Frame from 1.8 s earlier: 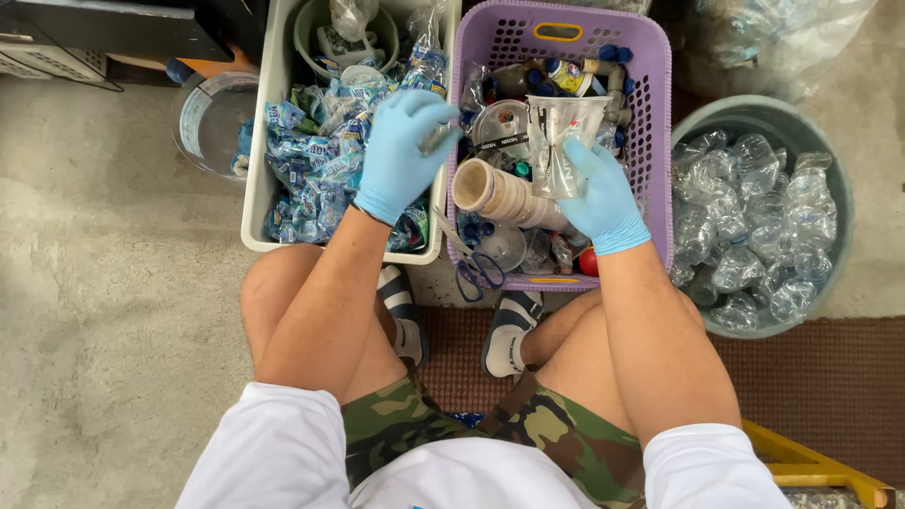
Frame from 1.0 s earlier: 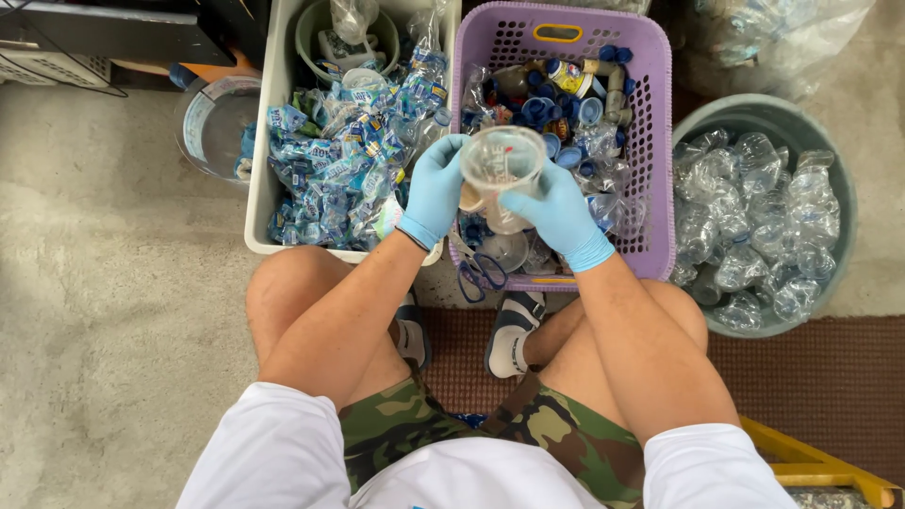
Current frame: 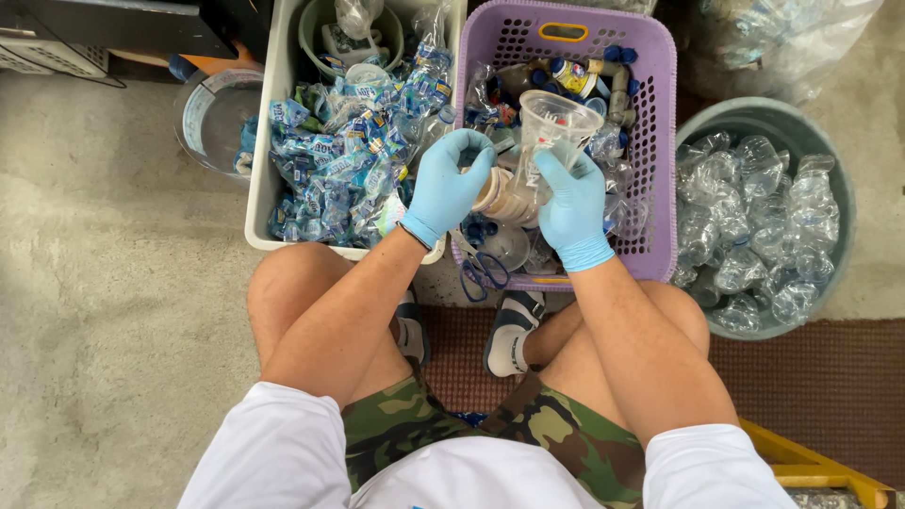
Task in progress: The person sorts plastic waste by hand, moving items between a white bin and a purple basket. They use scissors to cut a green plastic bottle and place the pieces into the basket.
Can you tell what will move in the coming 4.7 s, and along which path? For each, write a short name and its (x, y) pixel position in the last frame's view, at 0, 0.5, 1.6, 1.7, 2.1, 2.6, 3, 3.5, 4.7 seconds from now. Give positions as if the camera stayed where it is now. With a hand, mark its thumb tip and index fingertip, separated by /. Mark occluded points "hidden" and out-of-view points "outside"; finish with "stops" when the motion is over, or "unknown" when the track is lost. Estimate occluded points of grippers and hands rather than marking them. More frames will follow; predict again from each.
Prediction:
clear Nescafe plastic cup: (553, 139) (637, 111) (582, 133) (560, 138) (475, 154) (475, 152) (524, 173) (538, 179) (439, 164)
small clear plastic cup: hidden (583, 108) (523, 136) (503, 144) (536, 140) (575, 134) (730, 176) (749, 248) (734, 261)
left hand: (487, 150)/(491, 149) (451, 142)/(453, 140) (416, 102)/(412, 77) (463, 126)/(456, 83) (501, 163)/(491, 122) (505, 156)/(489, 115) (548, 188)/(541, 143) (560, 197)/(546, 140) (430, 136)/(420, 115)
right hand: (527, 151)/(541, 137) (619, 106)/(625, 102) (576, 139)/(564, 128) (556, 147)/(547, 143) (483, 189)/(494, 152) (600, 139)/(604, 128) (753, 171)/(753, 168) (743, 271)/(760, 255) (478, 175)/(476, 169)

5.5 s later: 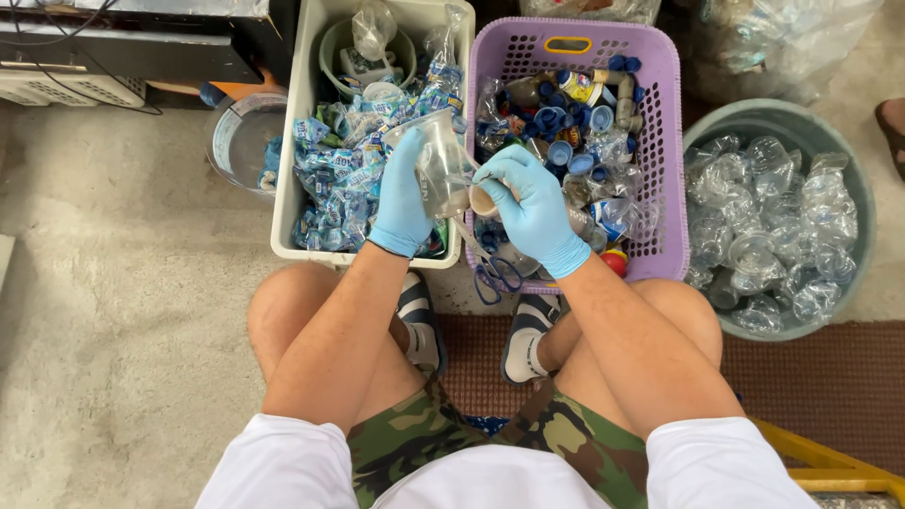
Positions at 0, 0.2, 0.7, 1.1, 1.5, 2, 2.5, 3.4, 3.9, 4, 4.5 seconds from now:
clear Nescafe plastic cup: (437, 164) (417, 155) (429, 175) (407, 181) (385, 154) (346, 147) (303, 143) (266, 126) (209, 136) (209, 138) (156, 132)
thin clear plastic strip: (464, 173) (482, 152) (506, 144) (507, 139) (438, 125) (390, 120) (336, 115) (307, 122) (297, 132) (299, 132) (380, 144)
left hand: (416, 133)/(429, 137) (383, 111)/(429, 115) (408, 129)/(451, 129) (368, 135)/(428, 135) (372, 119)/(381, 125) (318, 131)/(316, 101) (290, 111)/(285, 101) (264, 103)/(223, 90) (181, 115)/(151, 127) (181, 117)/(146, 133) (135, 118)/(72, 124)
right hand: (484, 171)/(474, 176) (506, 157)/(496, 161) (547, 129)/(543, 127) (550, 118)/(546, 115) (453, 123)/(445, 107) (380, 102)/(380, 94) (345, 115)/(350, 111) (314, 122)/(306, 121) (324, 134)/(316, 131) (328, 133)/(315, 128) (376, 151)/(378, 139)

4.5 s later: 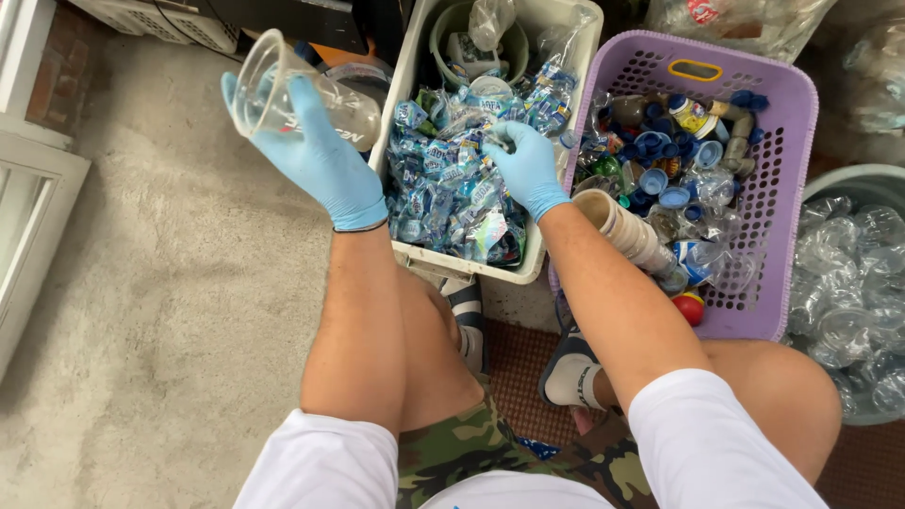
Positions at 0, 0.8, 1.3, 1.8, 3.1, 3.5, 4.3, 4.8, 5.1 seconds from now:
clear Nescafe plastic cup: (307, 99) (503, 120) (667, 183) (687, 208) (774, 203) (754, 237) (690, 245) (648, 270) (656, 276)
stack of beige cups: (622, 229) (622, 229) (622, 229) (622, 229) (637, 233) (641, 213) (630, 198) (623, 234) (637, 246)
left hand: (296, 83)/(227, 76) (521, 99)/(504, 85) (726, 190)/(707, 141) (737, 207)/(721, 226) (628, 247)/(618, 173) (639, 192)/(628, 154) (615, 166)/(618, 134) (628, 225)/(647, 192) (647, 242)/(666, 212)
right hand: (484, 145)/(487, 133) (580, 209)/(601, 146) (654, 240)/(692, 196) (698, 249)/(744, 200) (782, 254)/(844, 197) (778, 285)/(801, 242) (714, 291)/(723, 240) (663, 312)/(666, 265) (668, 317)/(654, 267)

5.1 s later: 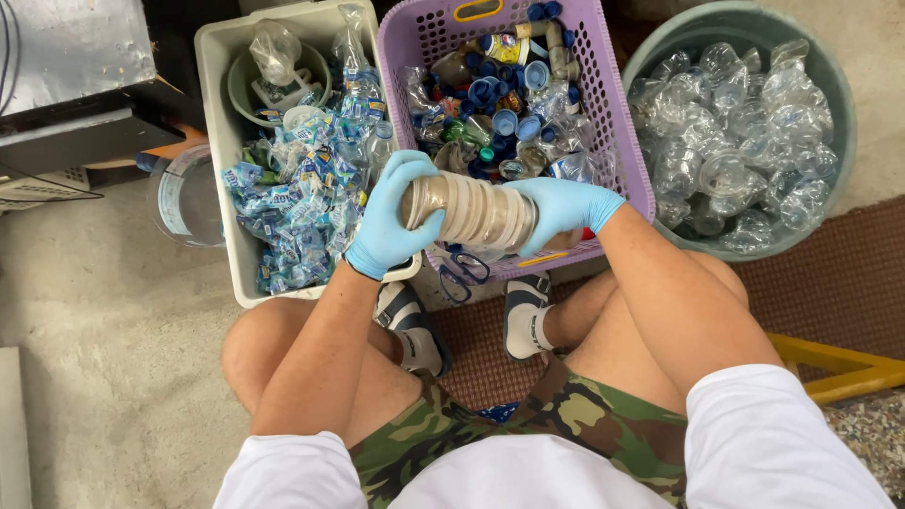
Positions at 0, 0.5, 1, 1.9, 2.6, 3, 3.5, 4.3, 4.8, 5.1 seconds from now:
stack of beige cups: (454, 208) (451, 195) (460, 211) (478, 214) (478, 214) (478, 214) (478, 214) (478, 214) (462, 202) (457, 205)
left hand: (442, 206)/(435, 174) (440, 203)/(439, 155) (447, 209)/(439, 170) (471, 106)/(466, 98) (488, 104)/(482, 75) (493, 115)/(466, 82) (461, 61)/(461, 90) (174, 222)/(174, 205) (199, 208)/(201, 201) (278, 123)/(280, 118)
right hand: (513, 256)/(488, 216) (514, 245)/(497, 196) (506, 233)/(489, 196) (532, 173)/(526, 175) (542, 152)/(538, 157) (540, 155)/(531, 154) (525, 173)/(525, 165) (472, 207)/(472, 178) (444, 214)/(449, 197) (455, 221)/(469, 215)

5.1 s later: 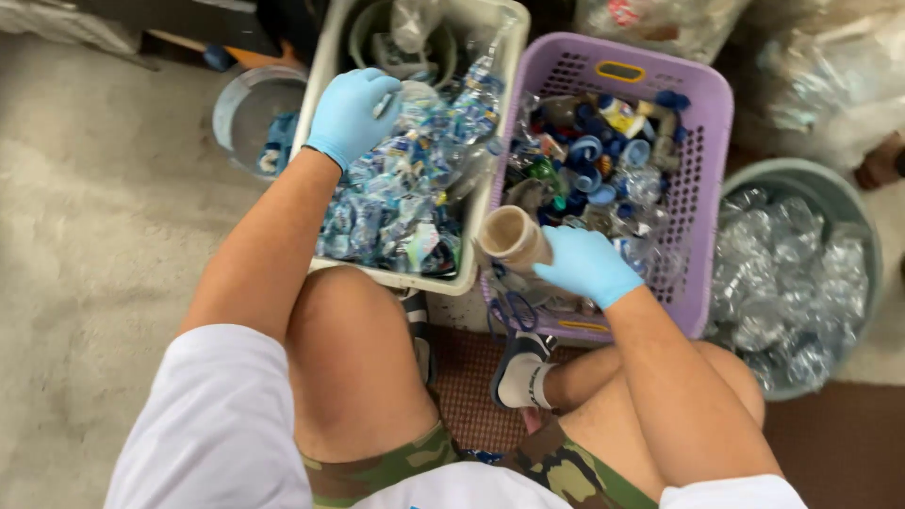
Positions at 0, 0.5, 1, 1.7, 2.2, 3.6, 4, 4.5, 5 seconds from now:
clear Nescafe plastic cup: (547, 264) (550, 280) (553, 294) (556, 296) (553, 294) (538, 282) (537, 284) (539, 292) (541, 300)
stack of beige cups: (518, 240) (498, 260) hidden hidden hidden (510, 247) (512, 250) (497, 257) (477, 269)
left hand: (401, 92)/(402, 88) (570, 179)/(573, 165) (581, 170)/(597, 138) (572, 151)/(572, 150) (568, 176)/(567, 160) (233, 145)/(232, 124) (238, 141)/(225, 124) (495, 107)/(501, 92) (574, 178)/(581, 171)
right hand: (533, 263)/(545, 263) (525, 302)/(542, 274) (519, 290)/(533, 281) (525, 286)/(530, 288) (524, 284)/(530, 285) (515, 278)/(532, 263) (518, 274)/(531, 256) (523, 295)/(537, 264) (515, 298)/(522, 281)

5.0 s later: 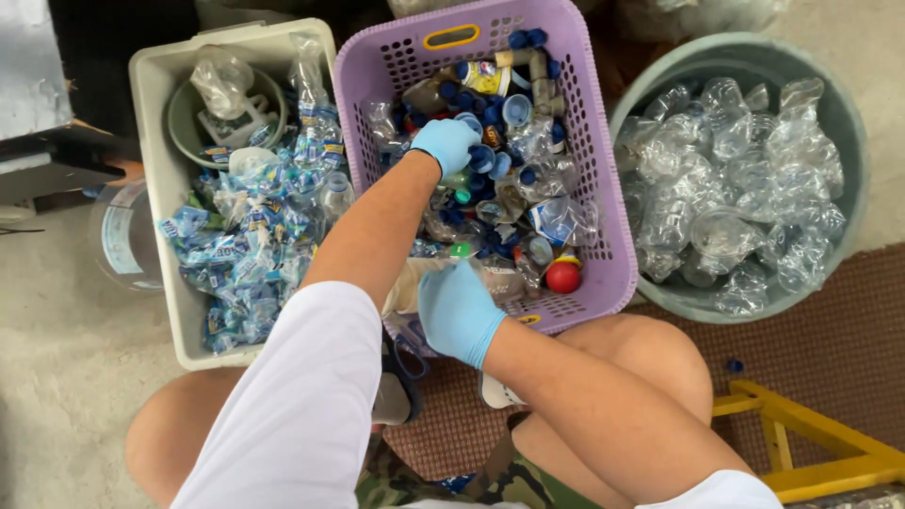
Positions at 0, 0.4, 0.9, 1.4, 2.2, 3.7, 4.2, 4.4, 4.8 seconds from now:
clear Nescafe plastic cup: (493, 286) (496, 276) (500, 278) (444, 294) (422, 305) (490, 277) (489, 285) (485, 289) (480, 287)
stack of beige cups: (410, 284) (446, 270) (433, 273) (402, 283) (389, 277) (443, 277) (411, 291) (398, 292) (400, 284)
left hand: (467, 156)/(475, 144) (470, 154)/(481, 154) (464, 165)/(477, 147) (272, 171)/(274, 155) (131, 261)/(133, 242) (466, 161)/(467, 163) (467, 157)/(470, 144) (444, 147)/(449, 122) (315, 155)/(304, 127)
right hand: (434, 310)/(436, 290) (423, 310)/(432, 304) (434, 308)/(438, 299) (434, 325)/(439, 282) (405, 307)/(421, 278) (423, 318)/(429, 308) (425, 318)/(424, 297) (424, 312)/(427, 301) (430, 330)/(435, 286)

